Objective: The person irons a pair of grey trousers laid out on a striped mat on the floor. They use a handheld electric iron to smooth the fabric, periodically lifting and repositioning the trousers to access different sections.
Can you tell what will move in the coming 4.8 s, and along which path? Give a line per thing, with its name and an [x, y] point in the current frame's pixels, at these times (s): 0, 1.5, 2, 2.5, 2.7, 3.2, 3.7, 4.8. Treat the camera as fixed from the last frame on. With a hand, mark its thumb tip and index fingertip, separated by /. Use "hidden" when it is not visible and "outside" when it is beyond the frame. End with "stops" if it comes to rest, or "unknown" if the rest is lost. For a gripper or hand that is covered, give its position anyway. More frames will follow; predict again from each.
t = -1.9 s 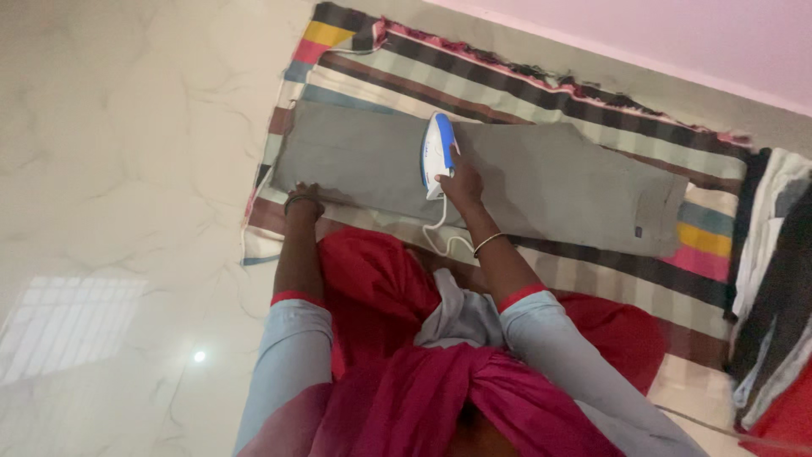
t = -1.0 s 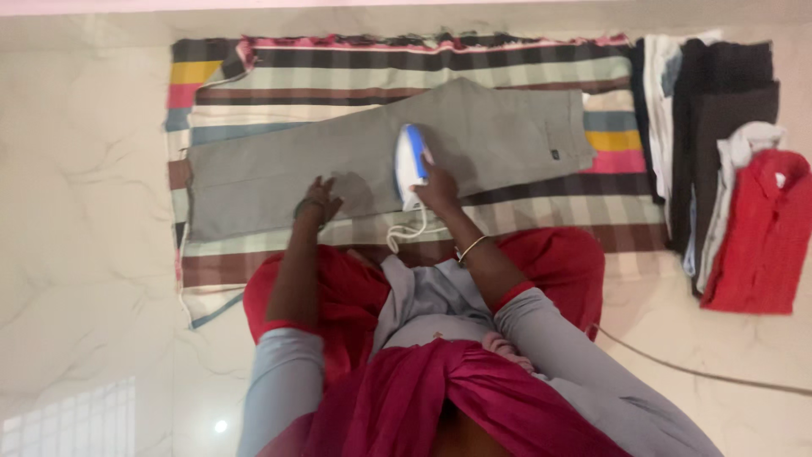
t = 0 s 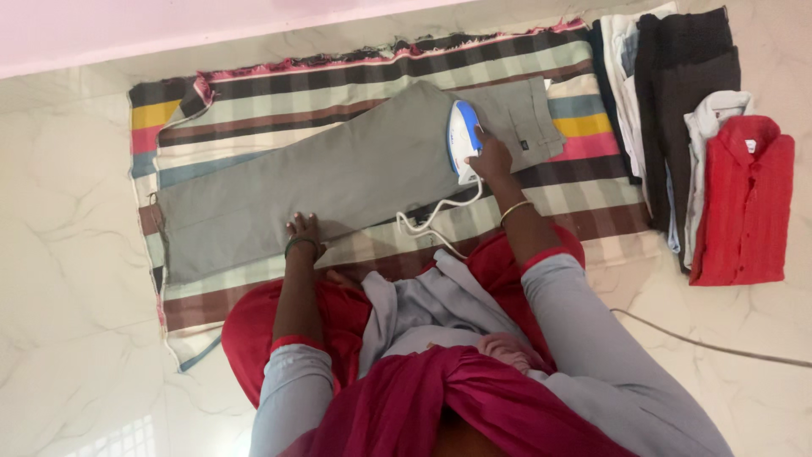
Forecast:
blue and white electric iron: [464, 140] [516, 135] [548, 126] [585, 168] [661, 207] [678, 188] [625, 187] [632, 203]
left hand: [325, 246]/[311, 211] [329, 249]/[311, 211] [328, 251]/[313, 213] [333, 243]/[316, 206] [333, 242]/[317, 205] [331, 249]/[316, 215] [336, 268]/[311, 233] [390, 276]/[343, 235]
right hand: [465, 161]/[476, 124] [517, 162]/[530, 127] [549, 149]/[563, 112] [585, 177]/[603, 173] [678, 237]/[691, 233] [645, 201]/[674, 190] [596, 192]/[621, 178] [543, 126]/[559, 119]

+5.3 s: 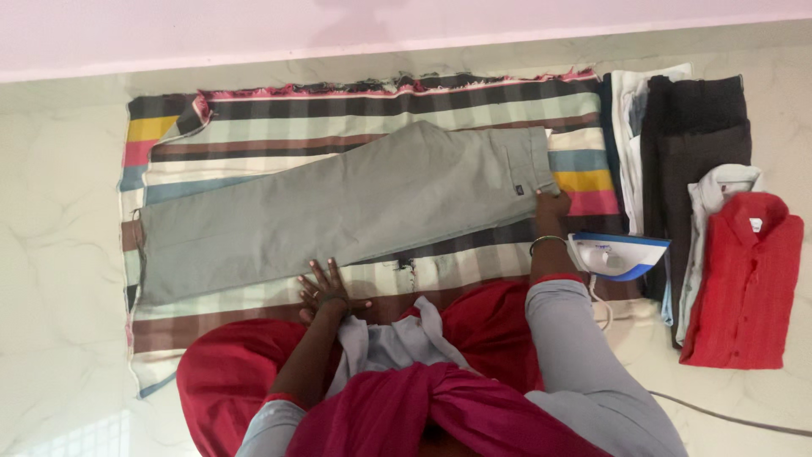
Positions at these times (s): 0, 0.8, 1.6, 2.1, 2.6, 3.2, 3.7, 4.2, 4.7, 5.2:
blue and white electric iron: [618, 256] [618, 256] [618, 256] [618, 256] [618, 256] [618, 256] [598, 249] [531, 163] [331, 235] [420, 221]
left hand: [371, 306]/[329, 258] [371, 305]/[333, 257] [247, 248]/[239, 276] [204, 263]/[194, 290] [196, 269]/[183, 294] [199, 270]/[172, 289] [304, 278]/[292, 252] [301, 266]/[286, 244] [306, 274]/[279, 240] [307, 273]/[281, 238]
right hand: [538, 189]/[555, 189] [554, 196]/[573, 193] [412, 257]/[415, 220] [413, 268]/[417, 231] [412, 270]/[416, 231] [657, 266]/[697, 287] [590, 247]/[617, 243] [529, 162]/[548, 148] [326, 232]/[326, 201] [418, 213]/[418, 186]

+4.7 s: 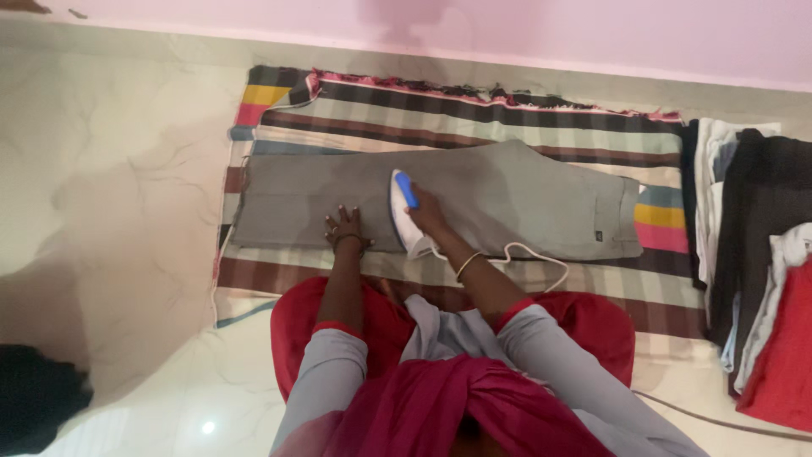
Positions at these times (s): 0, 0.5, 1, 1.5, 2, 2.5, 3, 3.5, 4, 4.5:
blue and white electric iron: [407, 211] [494, 216] [544, 215] [547, 186] [548, 217] [593, 206] [579, 209] [643, 233] [615, 203] [599, 204]
left hand: [373, 244]/[354, 206] [373, 243]/[355, 205] [371, 241]/[354, 202] [371, 241]/[353, 200] [391, 241]/[379, 202] [406, 233]/[405, 189] [421, 244]/[420, 209] [420, 244]/[419, 208] [417, 247]/[416, 212] [418, 239]/[416, 205]
right hand: [403, 207]/[409, 178] [494, 207]/[502, 181] [544, 225]/[564, 193] [548, 186]/[570, 160] [552, 224]/[571, 197] [592, 216]/[613, 189] [585, 217]/[602, 189] [646, 235]/[671, 211] [619, 208]/[642, 183] [600, 206]/[624, 183]

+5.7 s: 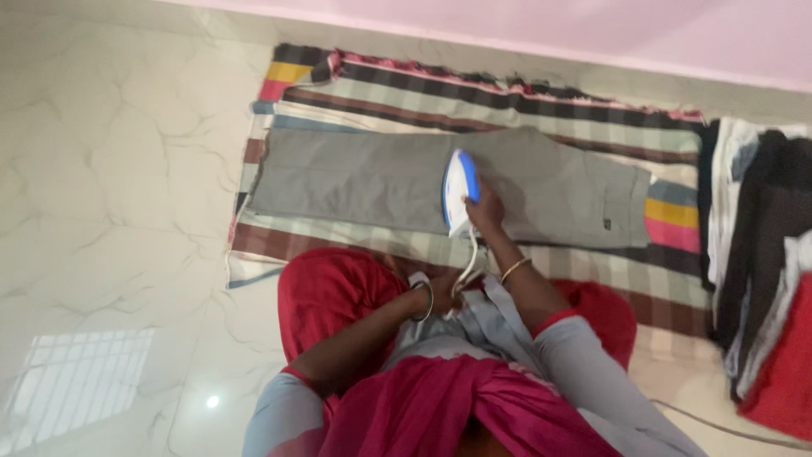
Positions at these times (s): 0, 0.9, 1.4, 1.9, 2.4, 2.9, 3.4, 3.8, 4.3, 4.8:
blue and white electric iron: [461, 190] [408, 181] [370, 182] [522, 195] [445, 204] [308, 201] [433, 215] [466, 210] [323, 183] [436, 190]
left hand: [467, 300]/[473, 278] [322, 222]/[307, 192] [319, 226]/[314, 188] [319, 222]/[312, 186] [296, 214]/[287, 199] [280, 218]/[258, 204] [292, 233]/[269, 202] [312, 225]/[284, 196] [324, 231]/[298, 188] [322, 226]/[295, 182]
right hand: [461, 196]/[479, 169] [407, 185]/[422, 154] [373, 190]/[379, 157] [525, 198]/[546, 172] [455, 213]/[455, 182] [325, 201]/[297, 180] [452, 218]/[435, 191] [485, 218]/[475, 189] [330, 189]/[319, 156] [443, 198]/[449, 167]

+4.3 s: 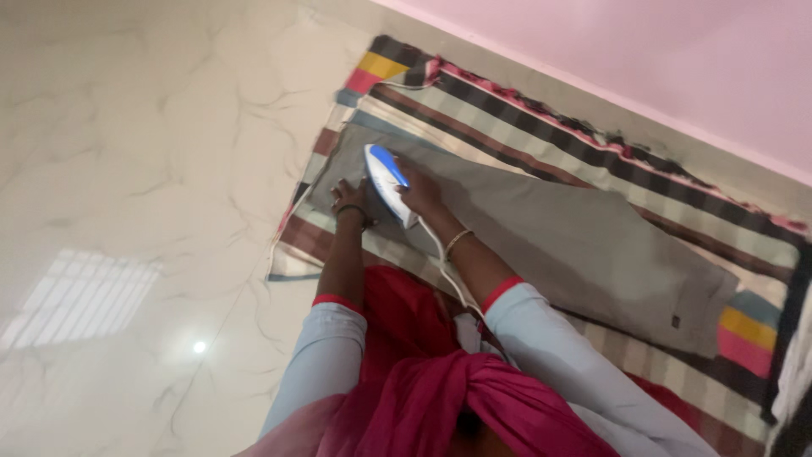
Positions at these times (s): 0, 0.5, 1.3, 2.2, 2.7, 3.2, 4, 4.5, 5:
blue and white electric iron: [390, 183] [495, 219] [571, 246] [679, 276] [671, 261] [728, 290] [644, 229] [543, 232] [458, 206]
left hand: [374, 227]/[361, 179] [373, 222]/[360, 173] [506, 242]/[503, 201] [499, 246]/[495, 205] [496, 249]/[493, 199] [501, 254]/[494, 202] [559, 310]/[566, 295] [446, 221]/[450, 191] [413, 227]/[409, 185]
right hand: [394, 190]/[394, 156] [499, 228]/[515, 200] [565, 255]/[589, 231] [679, 289]/[709, 269] [666, 272]/[697, 254] [724, 294]/[764, 283] [645, 250]/[680, 229] [542, 241]/[566, 219] [460, 214]/[471, 186]

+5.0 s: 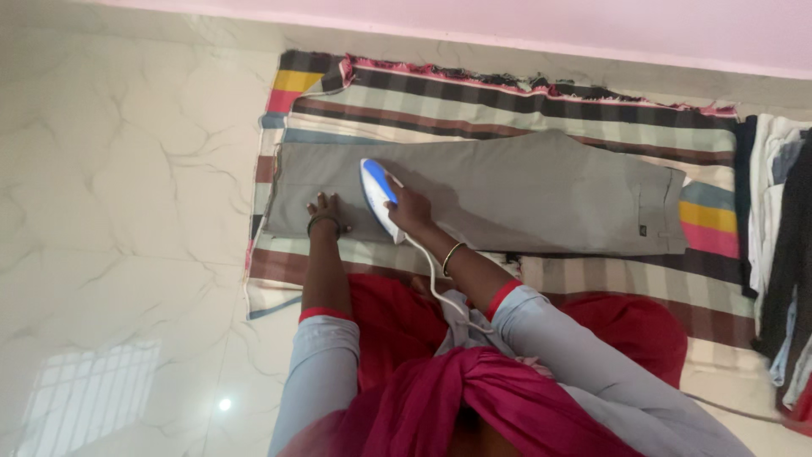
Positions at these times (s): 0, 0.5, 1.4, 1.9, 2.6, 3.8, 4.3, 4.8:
blue and white electric iron: [382, 198] [494, 173] [593, 197] [612, 189] [638, 190] [766, 287] [730, 281] [738, 298]
left hand: [351, 231]/[335, 191] [345, 234]/[330, 192] [437, 228]/[424, 193] [435, 228]/[423, 192] [433, 226]/[422, 189] [529, 285]/[533, 278] [381, 201]/[377, 192] [304, 202]/[306, 215]
right hand: [386, 206]/[388, 175] [493, 174]/[511, 147] [592, 209]/[614, 182] [610, 194]/[633, 168] [642, 197]/[675, 174] [735, 290]/[763, 286] [708, 278]/[716, 279] [692, 292]/[698, 293]

